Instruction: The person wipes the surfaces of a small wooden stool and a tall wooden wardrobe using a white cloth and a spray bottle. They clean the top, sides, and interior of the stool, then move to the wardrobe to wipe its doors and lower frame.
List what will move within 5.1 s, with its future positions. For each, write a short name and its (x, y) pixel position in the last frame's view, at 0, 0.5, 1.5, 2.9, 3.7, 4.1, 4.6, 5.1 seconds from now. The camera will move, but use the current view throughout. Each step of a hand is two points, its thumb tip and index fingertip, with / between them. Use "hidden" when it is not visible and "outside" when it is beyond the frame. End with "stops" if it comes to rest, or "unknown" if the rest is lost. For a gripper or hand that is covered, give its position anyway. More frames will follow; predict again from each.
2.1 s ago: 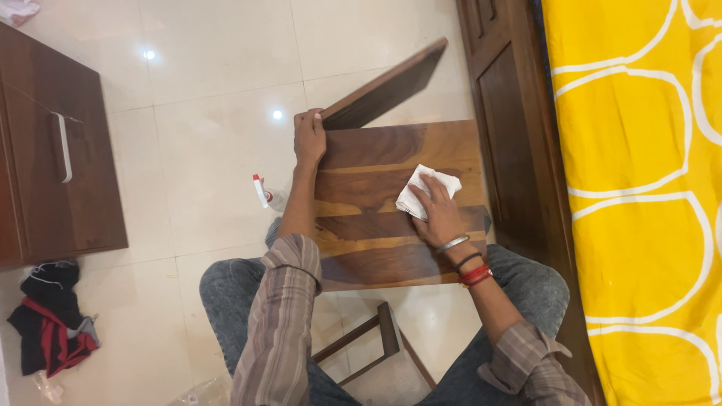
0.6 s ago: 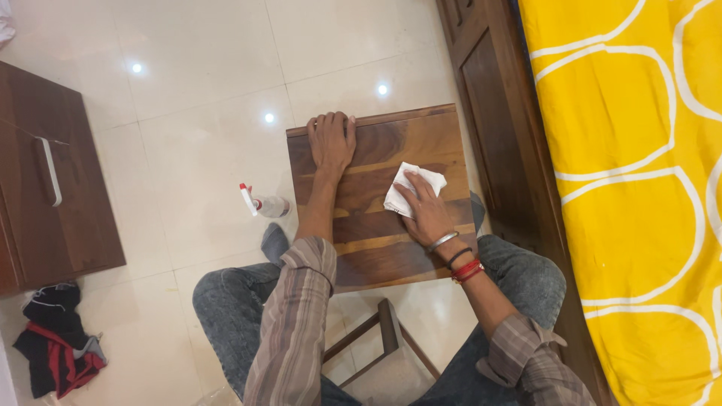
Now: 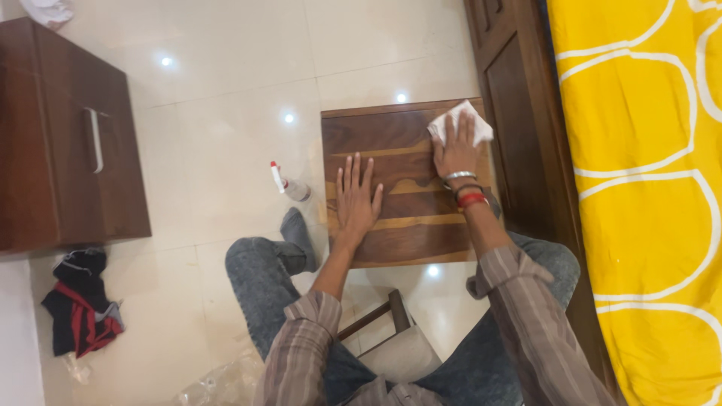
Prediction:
white cleaning cloth: (460, 125) (421, 203) (468, 100) outside hidden hidden hidden hidden
left hand: (380, 185)/(368, 159) (370, 227)/(359, 201) (364, 101)/(343, 69) outside unknown
right hand: (435, 138)/(449, 115) (403, 225)/(412, 196) (481, 100)/(475, 86) unknown

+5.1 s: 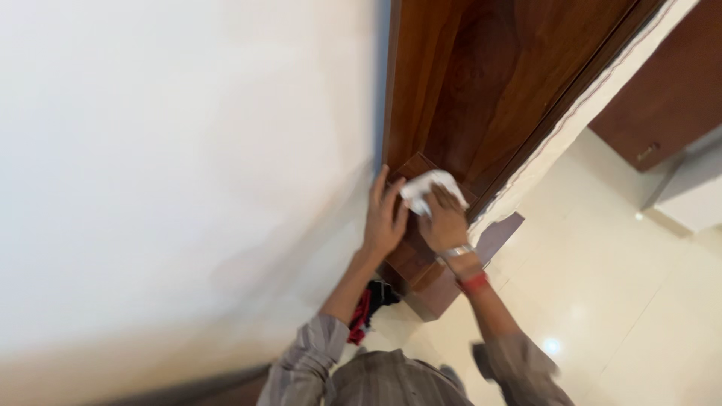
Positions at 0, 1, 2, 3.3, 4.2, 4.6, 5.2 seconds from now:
white cleaning cloth: (432, 192) (425, 175) (433, 187) (419, 190) (449, 206) (448, 203) (425, 180)
left hand: (405, 199)/(400, 176) (412, 197)/(400, 169) (410, 199)/(406, 180) (382, 209)/(382, 179) (411, 210)/(407, 182) stops
right hand: (424, 214)/(425, 195) (425, 194)/(415, 171) (425, 202)/(414, 184) (414, 208)/(404, 184) (448, 223)/(435, 202) (447, 218)/(434, 196) (432, 193)/(410, 180)

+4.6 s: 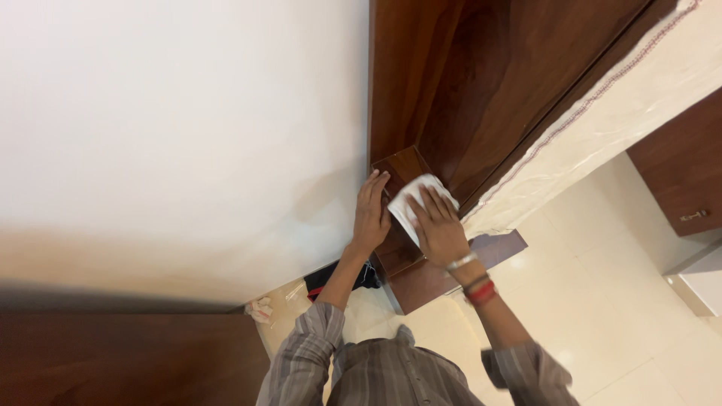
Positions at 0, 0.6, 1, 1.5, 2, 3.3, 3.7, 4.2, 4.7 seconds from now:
white cleaning cloth: (421, 205) (410, 176) (469, 102) (526, 90) (561, 55) (447, 168) (471, 47) (487, 39) (422, 148)
left hand: (382, 207)/(386, 175) (380, 206)/(385, 175) (402, 189)/(409, 167) (415, 173)/(419, 135) (414, 172)/(418, 136) (405, 176)/(417, 139) (404, 173)/(412, 149) (402, 171)/(405, 158) (404, 171)/(393, 162)
right hand: (415, 220)/(410, 195) (413, 192)/(395, 172) (476, 155)/(456, 121) (512, 142)/(509, 101) (550, 107)/(544, 60) (454, 189)/(435, 164) (464, 96)/(459, 47) (481, 83)/(476, 34) (419, 176)/(416, 149)

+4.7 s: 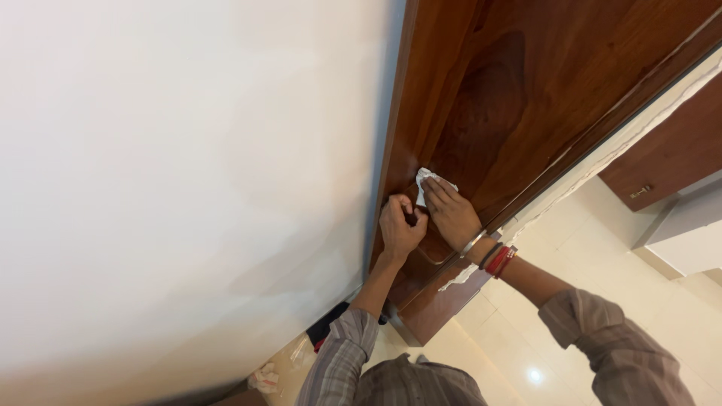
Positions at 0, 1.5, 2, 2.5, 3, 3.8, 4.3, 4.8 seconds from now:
white cleaning cloth: (432, 186) (452, 32) (430, 106) (417, 163) (417, 115) (408, 187) (401, 200) (418, 209)
left hand: (417, 211)/(407, 204) (408, 220)/(412, 214) (409, 230)/(412, 215) (409, 233)/(409, 221) (407, 233)/(411, 218) (400, 259)/(407, 229) (422, 236)/(421, 209) (422, 236)/(429, 207)
right hand: (435, 214)/(426, 188) (448, 63)/(441, 39) (418, 122)/(439, 90) (410, 181)/(412, 160) (403, 135)/(408, 116) (408, 189)/(414, 182) (438, 222)/(434, 204) (445, 236)/(441, 225)

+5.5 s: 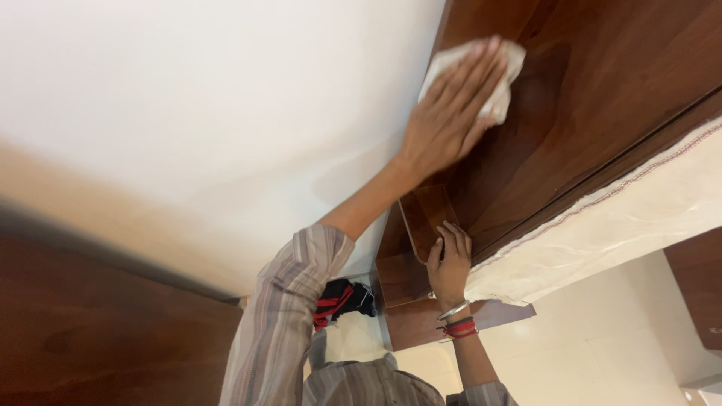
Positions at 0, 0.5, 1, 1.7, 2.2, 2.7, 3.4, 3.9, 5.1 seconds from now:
white cleaning cloth: (474, 79) (443, 144) (459, 115) (432, 157) (434, 158) (462, 90) (441, 145) (387, 202) outside
left hand: (487, 113)/(496, 61) (456, 174)/(465, 135) (458, 126)/(491, 101) (437, 170)/(459, 147) (438, 166)/(455, 150) (479, 102)/(488, 78) (444, 156)/(460, 140) (377, 196)/(380, 183) outside
right hand: (440, 241)/(440, 227) (436, 225)/(435, 213) (430, 218)/(430, 205) (434, 223)/(431, 214) (434, 225)/(431, 217) (433, 225)/(430, 218) (433, 226)/(430, 219) (427, 225)/(425, 215) outside

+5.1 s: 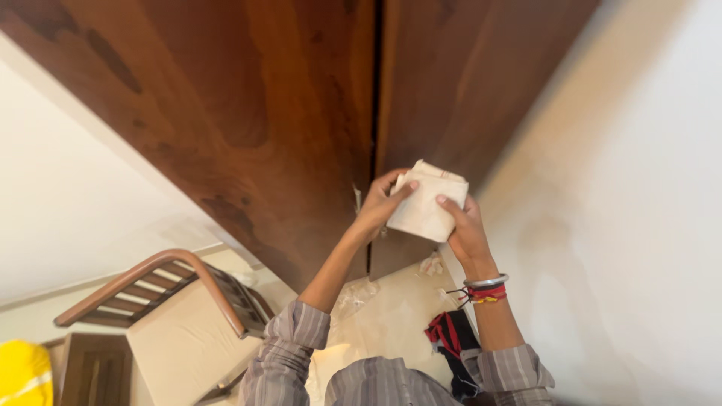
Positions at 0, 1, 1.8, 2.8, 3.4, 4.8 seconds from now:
white cleaning cloth: (429, 202) (322, 69) (302, 64) (335, 130) (312, 146) (240, 96)
left hand: (414, 184)/(418, 178) (224, 132)/(218, 101) (206, 131)/(196, 100) (229, 168)/(220, 146) (215, 160)/(204, 137) (189, 156)/(126, 133)
right hand: (441, 197)/(437, 183) (296, 102)/(295, 65) (277, 98)/(287, 61) (312, 149)/(319, 121) (290, 165)/(290, 139) (222, 126)/(222, 91)

